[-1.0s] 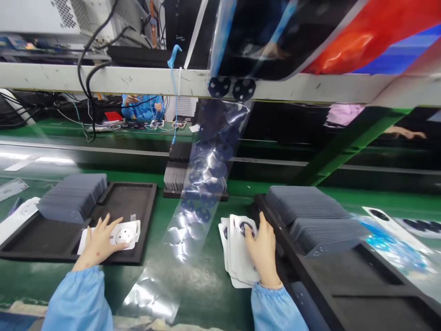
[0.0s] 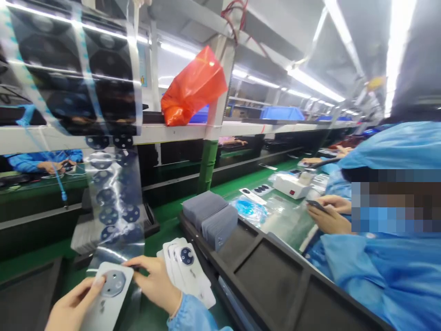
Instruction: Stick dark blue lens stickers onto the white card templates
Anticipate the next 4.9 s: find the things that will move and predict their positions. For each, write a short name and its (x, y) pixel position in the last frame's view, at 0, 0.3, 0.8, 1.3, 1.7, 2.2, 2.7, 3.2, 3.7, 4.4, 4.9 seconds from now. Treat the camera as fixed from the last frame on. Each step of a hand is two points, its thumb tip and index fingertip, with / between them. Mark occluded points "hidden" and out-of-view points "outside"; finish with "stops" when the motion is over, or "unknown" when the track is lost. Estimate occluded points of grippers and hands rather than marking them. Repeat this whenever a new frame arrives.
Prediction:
white card template: (106, 298) (100, 304) (84, 309) (115, 313) (118, 313) (117, 316) (119, 315) (122, 317) (135, 316) (166, 280) (188, 288)
dark blue lens sticker: (136, 268) (128, 281) (113, 326) (120, 288) (122, 288) (123, 288) (123, 289) (123, 290) (133, 290) (164, 259) (177, 261)
left hand: (108, 277)/(107, 277) (94, 282)/(99, 282) (79, 285)/(86, 285) (106, 293)/(116, 287) (108, 292)/(118, 286) (108, 292)/(117, 288) (108, 292)/(119, 289) (114, 294)/(121, 285) (132, 297)/(130, 282) outside/(82, 292) outside
right hand: (129, 272)/(121, 266) (129, 277)/(121, 282) (114, 307)/(119, 307) (120, 288)/(128, 284) (123, 284)/(131, 282) (123, 285)/(131, 282) (123, 286)/(131, 282) (121, 291)/(126, 287) (131, 277)/(134, 266) (167, 256)/(172, 240) (168, 254)/(164, 236)

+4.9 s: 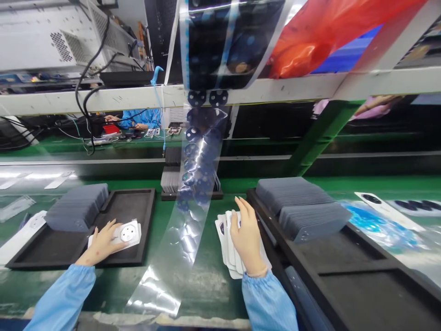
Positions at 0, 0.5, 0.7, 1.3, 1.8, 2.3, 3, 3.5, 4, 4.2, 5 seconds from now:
white card template: (114, 237) (142, 207) (166, 203) (181, 216) (157, 204) (185, 223) (190, 225) (188, 226) (187, 226) (187, 226) (183, 226)
dark blue lens sticker: (240, 224) (250, 230) stops
dark blue lens sticker: hidden hidden hidden (189, 204) (185, 222) (195, 213) (193, 215) (194, 215) (194, 216) (193, 216) (186, 216)
clear film strip of lens stickers: (198, 170) (198, 170) (198, 168) (201, 160) (193, 157) stops
left hand: (124, 239)/(122, 225) (142, 206)/(147, 198) (167, 203)/(175, 200) (185, 212)/(189, 215) (158, 205)/(160, 200) (183, 215)/(178, 206) (188, 219)/(185, 210) (187, 219)/(186, 210) (187, 219)/(186, 210) (188, 219)/(187, 210) (183, 215)/(178, 218)
right hand: (235, 213)/(234, 198) (200, 212)/(194, 200) (197, 213)/(190, 203) (192, 213)/(190, 210) (185, 222)/(190, 222) (196, 213)/(199, 213) (195, 215)/(198, 215) (195, 215)/(199, 215) (195, 215)/(199, 215) (194, 215)/(198, 215) (189, 220)/(196, 208)

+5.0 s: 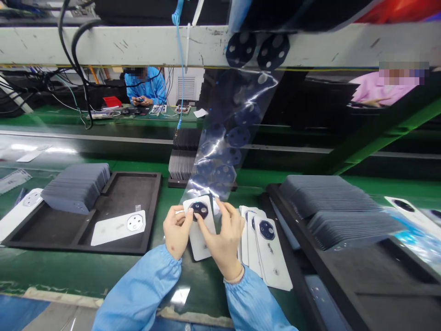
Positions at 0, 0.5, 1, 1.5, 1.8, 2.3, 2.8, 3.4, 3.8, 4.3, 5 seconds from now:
white card template: (202, 228) (212, 231) (212, 233) (210, 230) (235, 231) (259, 241) (271, 247) stops
white card template: (118, 228) (118, 228) (118, 228) (118, 228) (118, 228) (118, 228) (120, 224) (108, 209) (179, 195) (197, 214) (195, 224)
dark blue lens sticker: (199, 211) (210, 215) (209, 214) (204, 210) (231, 211) (258, 218) (260, 220) (262, 223) stops
clear film strip of lens stickers: (226, 138) (226, 138) (226, 138) (226, 138) (226, 138) (226, 138) (226, 138) (230, 153) (225, 144) (228, 142) (222, 144)
left hand: (195, 209)/(188, 211) (212, 223)/(198, 214) (210, 221)/(196, 212) (201, 212)/(192, 206) (192, 215)/(190, 209) (122, 238)/(122, 218) (122, 234)/(122, 213) (116, 200)/(107, 180) (175, 181)/(186, 182) (197, 195)/(200, 196) (194, 201)/(195, 211)
right hand: (202, 215)/(211, 202) (207, 210)/(212, 211) (212, 208)/(212, 208) (205, 217)/(208, 200) (242, 208)/(236, 205) (254, 209)/(265, 193) (245, 204)/(249, 191) (223, 205)/(243, 177) (222, 204)/(223, 184) (219, 203)/(215, 192) (210, 209)/(211, 202)

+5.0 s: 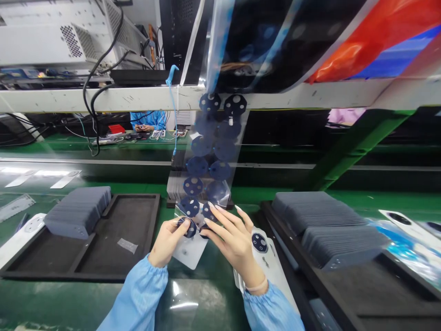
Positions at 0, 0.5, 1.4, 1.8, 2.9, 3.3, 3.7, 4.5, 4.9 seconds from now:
white card template: (192, 245) (193, 244) (190, 243) (161, 210) (208, 250) (209, 250) (209, 251) (209, 255) (209, 255)
clear film strip of lens stickers: (211, 170) (211, 170) (211, 169) (218, 162) stops
left hand: (190, 221)/(192, 231) (191, 219)/(194, 229) (191, 219)/(194, 223) (162, 209)/(160, 201) (205, 237)/(200, 225) stops
right hand: (205, 229)/(205, 222) (207, 224)/(208, 222) (210, 228)/(204, 226) (210, 233)/(214, 225) (213, 230)/(215, 231) (213, 230)/(216, 231) (213, 231)/(215, 233) stops

